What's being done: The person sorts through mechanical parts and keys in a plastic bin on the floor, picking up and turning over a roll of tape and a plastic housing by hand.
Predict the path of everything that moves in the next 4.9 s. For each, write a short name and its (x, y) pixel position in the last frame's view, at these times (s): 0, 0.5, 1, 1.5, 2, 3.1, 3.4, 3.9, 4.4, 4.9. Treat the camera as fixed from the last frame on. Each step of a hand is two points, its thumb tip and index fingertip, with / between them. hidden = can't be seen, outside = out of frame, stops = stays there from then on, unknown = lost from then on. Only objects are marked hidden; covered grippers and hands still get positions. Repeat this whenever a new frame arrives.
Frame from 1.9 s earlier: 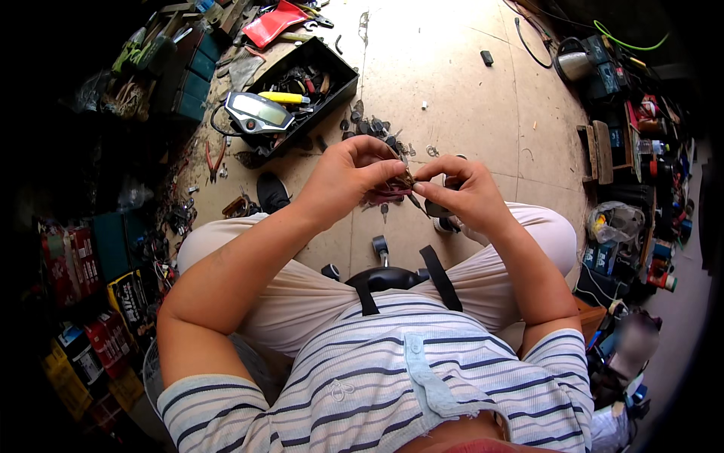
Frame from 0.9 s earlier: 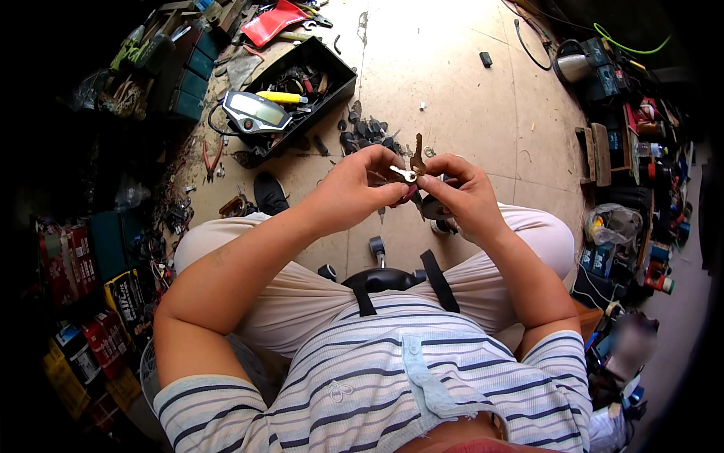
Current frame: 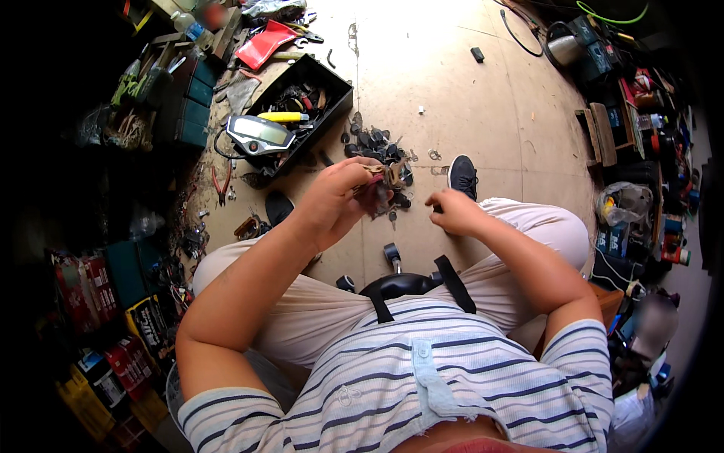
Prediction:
bunch of keys with maroon strap: (382, 182) (370, 197) (380, 184) (379, 175) (392, 172) (405, 174) (406, 175) (399, 168) stops
grey roll of tape: (438, 208) (431, 232) (424, 251) stops
left hand: (372, 177)/(381, 165) (365, 184)/(369, 169) (368, 173)/(374, 163) (361, 153)/(371, 146) (378, 154)/(387, 146) (397, 179)/(396, 167) (399, 180)/(396, 170) (392, 173)/(386, 170) (397, 177)/(393, 172) (396, 177)/(393, 174)
right hand: (433, 215)/(430, 205) (418, 248)/(411, 246) (398, 163)/(389, 159) (391, 170)/(388, 157) (413, 172)/(410, 158) (417, 167)/(421, 173) (416, 168)/(421, 172) (409, 169)/(415, 172) (416, 166)/(412, 166) (415, 167)/(410, 167)

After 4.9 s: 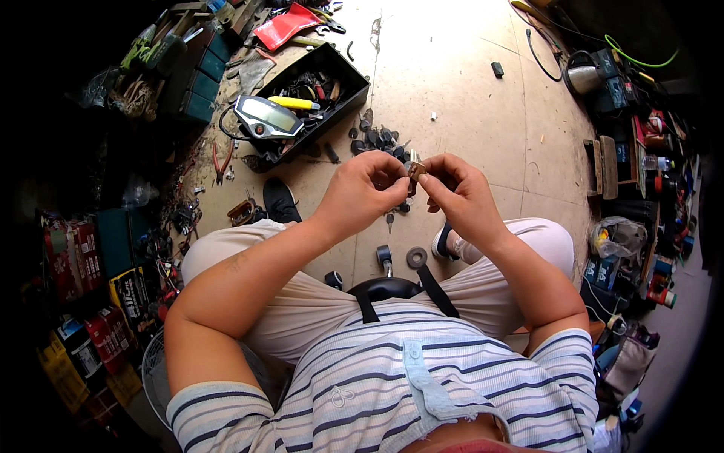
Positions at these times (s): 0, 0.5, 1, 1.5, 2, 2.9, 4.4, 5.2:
bunch of keys with maroon strap: (413, 172) (413, 177) (412, 167) (414, 161) (413, 162) (418, 160) (408, 168) (406, 203)
left hand: (405, 184)/(402, 181) (399, 199)/(408, 188) (395, 168)/(398, 151) (408, 188)/(403, 181) (404, 174)/(400, 163) (408, 188)/(410, 174) (397, 180)/(390, 173) (404, 206)/(406, 189)
right hand: (426, 178)/(420, 176) (421, 182)/(420, 193) (430, 173)/(428, 180) (430, 167)/(428, 175) (426, 173)/(423, 176) (433, 167)/(432, 173) (423, 182)/(417, 180) (422, 201)/(397, 176)

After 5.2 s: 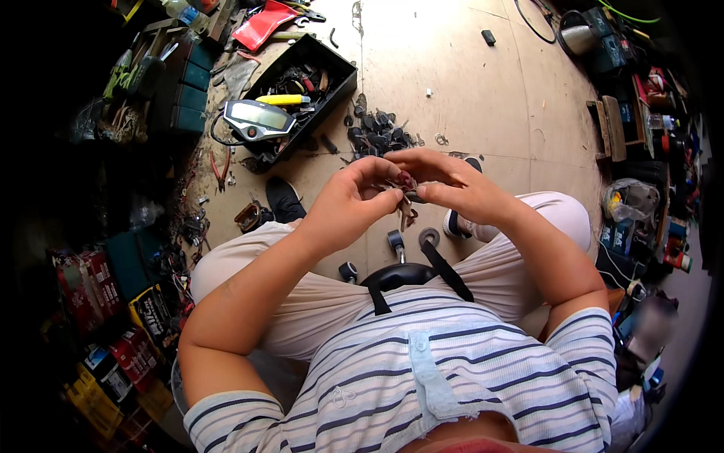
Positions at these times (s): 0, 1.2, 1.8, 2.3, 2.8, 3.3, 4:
bunch of keys with maroon strap: (405, 193) (402, 180) (402, 166) (401, 170) (398, 179) (399, 167) (399, 172)
left hand: (403, 196)/(403, 177) (394, 183)/(393, 172) (393, 168)/(393, 160) (387, 169)/(391, 162) (396, 186)/(395, 185) (385, 164)/(392, 162) (397, 186)/(398, 182)
right hand: (421, 189)/(393, 164) (407, 173)/(402, 173) (414, 161)/(410, 162) (416, 176)/(405, 168) (414, 183)/(405, 175) (417, 169)/(407, 155) (409, 174)/(405, 170)

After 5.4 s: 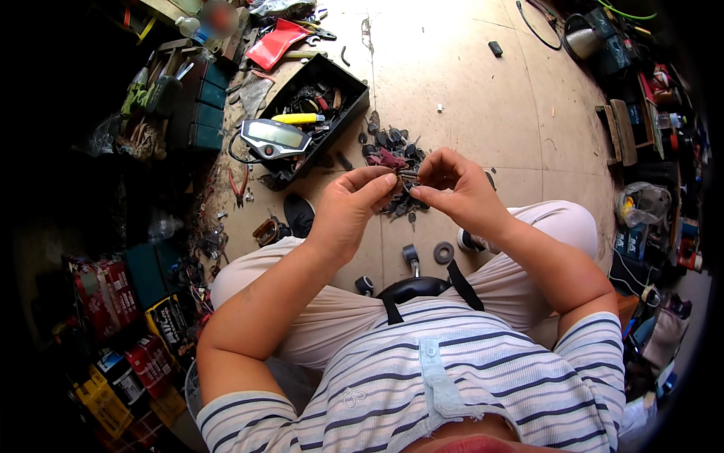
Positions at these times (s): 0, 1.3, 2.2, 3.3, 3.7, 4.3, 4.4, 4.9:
bunch of keys with maroon strap: (398, 172) (398, 174) (398, 177) (407, 182) stops
left hand: (388, 179)/(391, 173) (400, 188)/(402, 176) (395, 183)/(396, 170) (399, 182)/(403, 174) (417, 194)/(401, 173) (402, 191)/(396, 181) (402, 191)/(398, 183) (404, 183)/(399, 175)
right hand: (416, 192)/(424, 181) (417, 182)/(415, 180) (424, 182)/(427, 181) (426, 187)/(426, 180) (425, 190)/(426, 180) (429, 186)/(430, 178) (431, 189)/(432, 180) (423, 196)/(422, 181)

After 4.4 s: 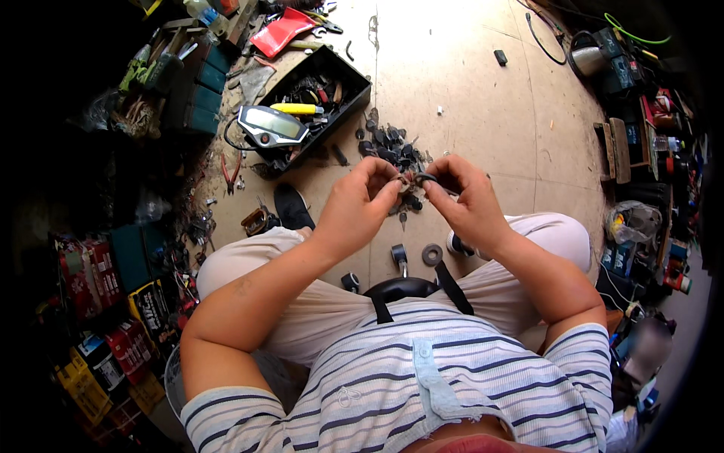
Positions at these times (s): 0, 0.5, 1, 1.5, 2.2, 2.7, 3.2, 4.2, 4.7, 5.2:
bunch of keys with maroon strap: (411, 181) (406, 182) (406, 183) (415, 186) (405, 196) (412, 193) (413, 179) (427, 181) (429, 188) (430, 178)
left hand: (399, 188)/(395, 180) (401, 180)/(396, 172) (399, 175)/(400, 161) (411, 186)/(411, 176) (406, 196)/(399, 193) (407, 185)/(402, 187) (409, 165)/(415, 156) (411, 180)/(407, 168) (419, 191)/(417, 184) (418, 181)/(418, 171)
right hand: (429, 188)/(429, 180) (420, 195)/(419, 180) (420, 195)/(421, 182) (423, 188)/(418, 176) (420, 202)/(415, 189) (424, 199)/(420, 184) (435, 178)/(432, 171) (439, 181)/(436, 178) (441, 176)/(437, 174) (438, 180)/(434, 181)

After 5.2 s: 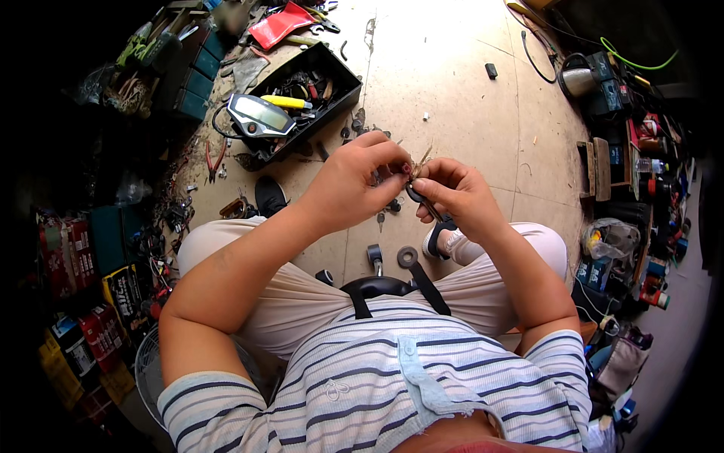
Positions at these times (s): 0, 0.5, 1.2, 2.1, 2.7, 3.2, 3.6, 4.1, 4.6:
left hand: (402, 178)/(403, 169) (408, 179)/(405, 171) (405, 180)/(409, 171) (402, 189)/(404, 183) (416, 185)/(413, 181) (406, 177)/(406, 176) (401, 182)/(405, 164) (404, 185)/(403, 178) (400, 187)/(393, 184)
right hand: (422, 180)/(417, 181) (432, 170)/(427, 171) (426, 180)/(423, 183) (426, 184)/(424, 188) (437, 182)/(431, 182) (426, 189)/(420, 185) (428, 179)/(423, 177) (428, 182)/(422, 180) (419, 186)/(417, 184)

